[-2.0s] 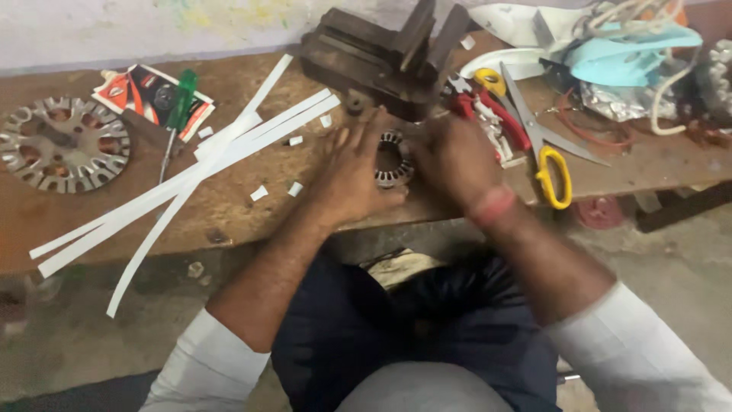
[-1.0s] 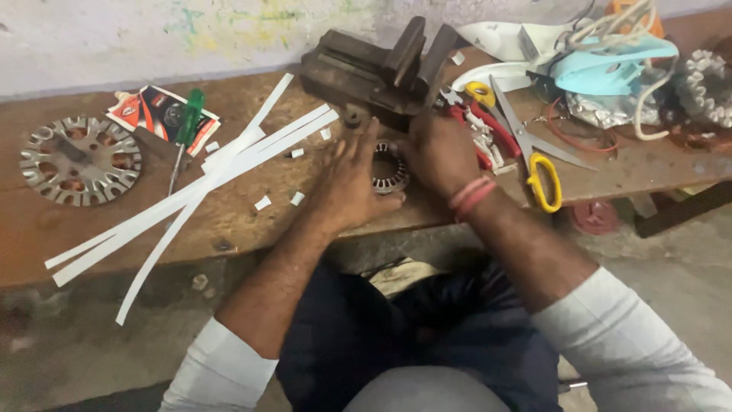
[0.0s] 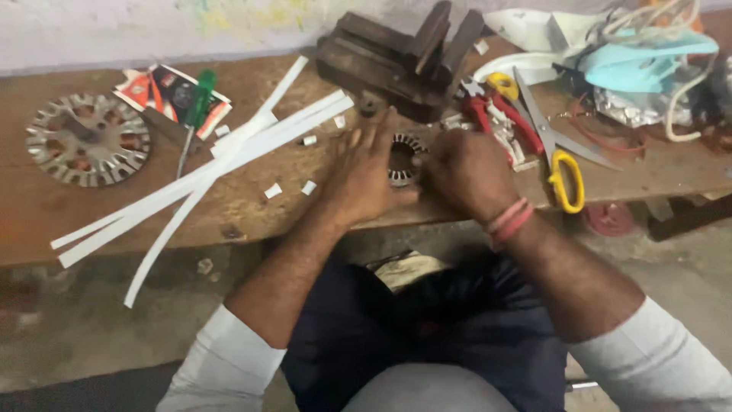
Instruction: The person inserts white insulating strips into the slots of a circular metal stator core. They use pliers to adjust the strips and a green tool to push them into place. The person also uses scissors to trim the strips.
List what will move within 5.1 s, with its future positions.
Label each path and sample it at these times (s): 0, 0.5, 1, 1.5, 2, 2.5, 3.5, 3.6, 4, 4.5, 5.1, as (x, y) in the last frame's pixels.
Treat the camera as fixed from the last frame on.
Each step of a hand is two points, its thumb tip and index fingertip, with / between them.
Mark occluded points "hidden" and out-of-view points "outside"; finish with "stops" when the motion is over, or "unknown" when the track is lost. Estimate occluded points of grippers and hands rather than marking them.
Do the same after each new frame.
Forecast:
small slotted metal stator core: (401, 159) (400, 160) (402, 157) (404, 161) (415, 160) (413, 146) (399, 148) (400, 149) (404, 151) stops
small green sandpaper piece: hidden hidden hidden hidden hidden (479, 149) (474, 152) (476, 149) (475, 143) (483, 154) (459, 152)
left hand: (410, 194)/(385, 110) (417, 195)/(391, 111) (416, 193)/(391, 106) (419, 194)/(395, 107) (426, 194)/(402, 107) (426, 161)/(416, 107) (400, 144)/(395, 117) (392, 142)/(391, 111) (401, 137)/(401, 114) (453, 170)/(449, 153) (447, 151)/(439, 80)
right hand: (417, 153)/(431, 151) (418, 147)/(437, 142) (417, 136)/(438, 128) (419, 141)/(440, 134) (459, 125)/(473, 131) (489, 141)/(498, 149) (484, 143)/(493, 148) (486, 145)/(496, 141) (495, 154)/(496, 129) (474, 156)/(495, 112) (454, 160)/(455, 137)

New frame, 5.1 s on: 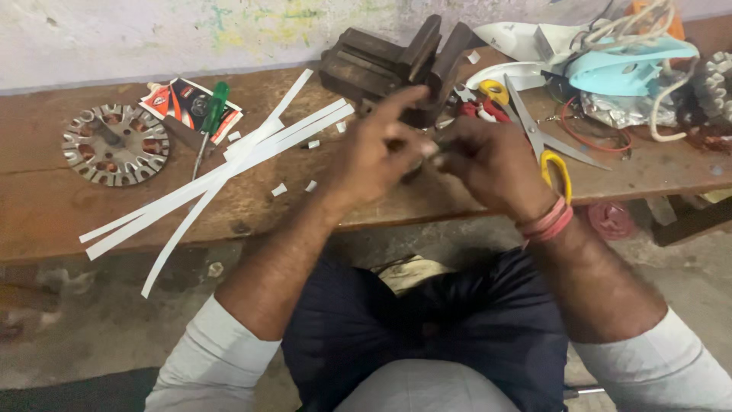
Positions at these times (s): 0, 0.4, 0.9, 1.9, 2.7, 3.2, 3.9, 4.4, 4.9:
small slotted metal stator core: (396, 152) (394, 153) (397, 164) stops
left hand: (429, 151)/(419, 86) (414, 185)/(384, 102) (412, 197)/(390, 111) (410, 198)/(385, 116) stops
right hand: (436, 159)/(437, 138) (420, 156)/(434, 150) (417, 169)/(441, 165) (415, 159)/(429, 154) (414, 154)/(425, 151) (412, 155)/(424, 151) (402, 148)/(410, 139) (410, 159)/(423, 154) (410, 160)/(425, 156)

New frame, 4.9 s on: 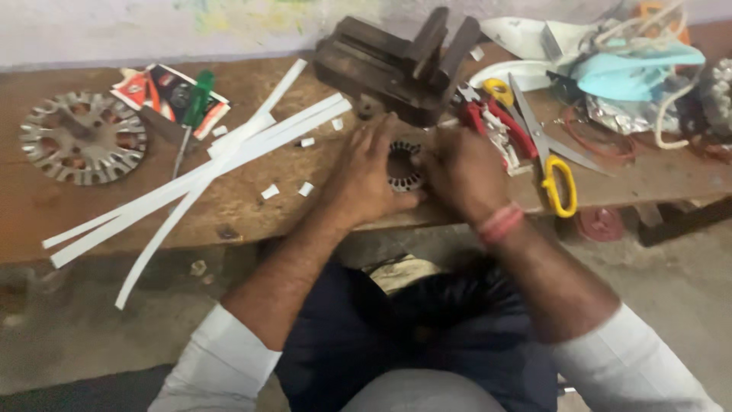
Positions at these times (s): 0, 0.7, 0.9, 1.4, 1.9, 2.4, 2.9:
right hand: (415, 159)/(431, 155) (407, 146)/(426, 141) (417, 154)/(435, 153) (411, 139)/(426, 135) (412, 134)/(430, 127) (465, 139)/(472, 149) (433, 157)/(452, 158)

